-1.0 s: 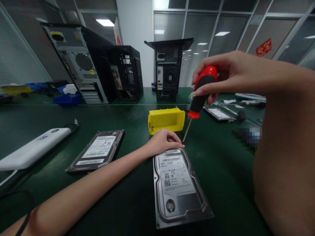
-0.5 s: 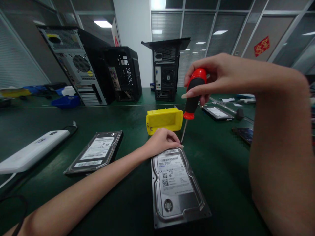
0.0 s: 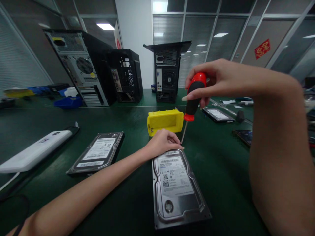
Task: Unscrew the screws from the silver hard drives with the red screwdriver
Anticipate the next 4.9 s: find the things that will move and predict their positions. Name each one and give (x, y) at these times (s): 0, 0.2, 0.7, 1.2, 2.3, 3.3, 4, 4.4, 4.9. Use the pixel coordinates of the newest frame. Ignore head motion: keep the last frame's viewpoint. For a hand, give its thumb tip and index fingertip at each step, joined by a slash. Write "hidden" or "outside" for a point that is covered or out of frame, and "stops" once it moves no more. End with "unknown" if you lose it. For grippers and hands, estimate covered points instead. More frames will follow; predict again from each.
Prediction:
red and black screwdriver: (193, 102) (194, 101) (196, 99) (197, 100) (202, 100) (199, 103) (197, 104) stops
left hand: (184, 149)/(181, 147) (184, 149)/(181, 147) (184, 150)/(181, 145) (180, 143)/(180, 141) (178, 147)/(177, 146) (180, 145)/(179, 145) (175, 147)/(176, 145) (173, 144)/(173, 144) (175, 144)/(176, 145)
right hand: (187, 99)/(186, 91) (187, 99)/(186, 91) (191, 98)/(190, 91) (193, 97)/(192, 90) (198, 97)/(197, 90) (195, 101)/(192, 92) (193, 103)/(190, 95) stops

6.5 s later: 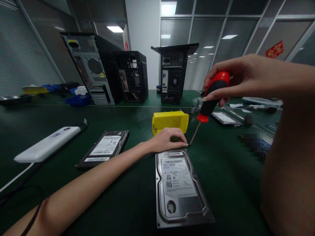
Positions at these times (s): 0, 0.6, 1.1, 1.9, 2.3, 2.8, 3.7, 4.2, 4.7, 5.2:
red and black screwdriver: (210, 103) (211, 103) (209, 103) (214, 102) (214, 101) (209, 104) (204, 105) stops
left hand: (186, 145)/(187, 145) (186, 148)/(188, 147) (185, 148)/(185, 148) (186, 148)/(187, 151) (186, 149)/(188, 151) (186, 149)/(188, 151) (185, 149)/(189, 150) (187, 150)/(188, 150) (190, 152)/(188, 149) (190, 151)/(187, 150)
right hand: (210, 98)/(202, 89) (209, 100)/(204, 91) (207, 102)/(203, 93) (215, 98)/(208, 90) (216, 99)/(206, 89) (209, 102)/(200, 91) (204, 105)/(198, 95) (201, 106)/(198, 96) (197, 104)/(199, 94) (192, 88)/(189, 92)

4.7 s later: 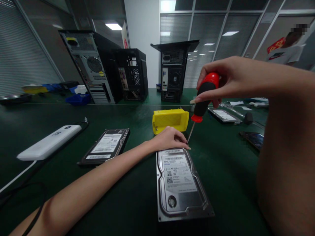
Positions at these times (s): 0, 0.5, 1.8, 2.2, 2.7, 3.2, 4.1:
red and black screwdriver: (202, 102) (202, 103) (197, 102) (195, 102) (197, 103) (196, 103) (194, 103)
left hand: (190, 149)/(188, 146) (190, 148)/(187, 147) (191, 142)/(191, 141) (191, 142)/(192, 141) (192, 142)/(192, 140) (192, 144)/(191, 142) (191, 143)/(190, 143)
right hand: (197, 101)/(199, 91) (192, 84)/(189, 89) (190, 90)/(185, 90) (190, 98)/(186, 90) (187, 98)/(196, 92) (189, 97)/(185, 88) (186, 96)/(185, 91)

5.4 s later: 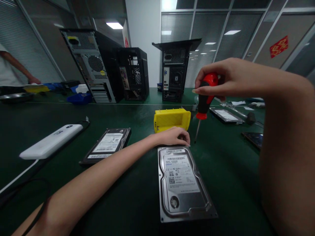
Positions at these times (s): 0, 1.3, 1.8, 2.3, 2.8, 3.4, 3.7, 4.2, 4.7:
red and black screwdriver: (204, 102) (198, 102) (197, 103) (196, 103) (196, 102) (197, 103) (197, 103) (196, 104) (188, 97)
left hand: (189, 145)/(190, 145) (157, 148)/(160, 146) (156, 151)/(161, 145) (154, 150)/(160, 141) (155, 150)/(162, 138) (155, 150)/(162, 136) (155, 150)/(163, 134) (155, 151)/(161, 131) (156, 150)/(158, 129)
right hand: (196, 93)/(198, 91) (193, 96)/(193, 90) (191, 97)/(192, 92) (190, 98)/(191, 92) (192, 98)/(191, 92) (191, 99)/(192, 93) (191, 99)/(193, 93) (191, 99)/(192, 93) (188, 90)/(183, 82)

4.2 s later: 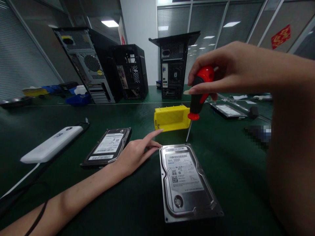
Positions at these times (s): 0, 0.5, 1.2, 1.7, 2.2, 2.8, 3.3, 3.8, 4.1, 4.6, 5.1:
red and black screwdriver: (198, 99) (189, 92) (175, 100) (174, 101) (179, 96) (185, 94) (188, 102) (179, 102) (178, 103) (171, 92) (167, 99)
left hand: (156, 149)/(162, 130) (157, 149)/(159, 127) (158, 148)/(152, 120) (158, 148)/(155, 122) (154, 161)/(156, 156) (156, 148)/(157, 148) (156, 146)/(158, 141) (157, 144)/(160, 144) (159, 145)/(159, 146) (162, 147)/(160, 145) (162, 147)/(160, 145)
right hand: (192, 94)/(193, 88) (189, 84)/(183, 76) (172, 94)/(168, 85) (171, 96)/(167, 86) (176, 94)/(172, 82) (184, 90)/(180, 80) (185, 96)/(179, 88) (175, 97)/(167, 80) (174, 102)/(164, 84) (168, 94)/(162, 68) (163, 101)/(158, 80)

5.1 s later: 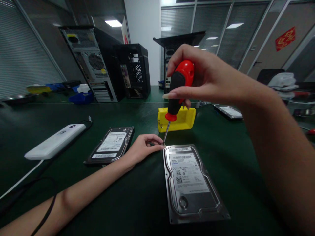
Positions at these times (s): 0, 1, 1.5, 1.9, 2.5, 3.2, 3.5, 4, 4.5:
left hand: (166, 147)/(163, 145) (169, 147)/(167, 145) (166, 147)/(167, 143) (159, 147)/(162, 146) (154, 146)/(155, 146) (152, 146)/(156, 147) (154, 141)/(156, 141) (161, 147)/(158, 144) (164, 145)/(162, 135)
right hand: (173, 100)/(167, 78) (171, 102)/(163, 78) (169, 99)/(160, 79) (170, 101)/(161, 79) (172, 103)/(161, 81) (170, 102)/(160, 83) (172, 102)/(162, 84) (173, 101)/(163, 82) (171, 96)/(164, 77)

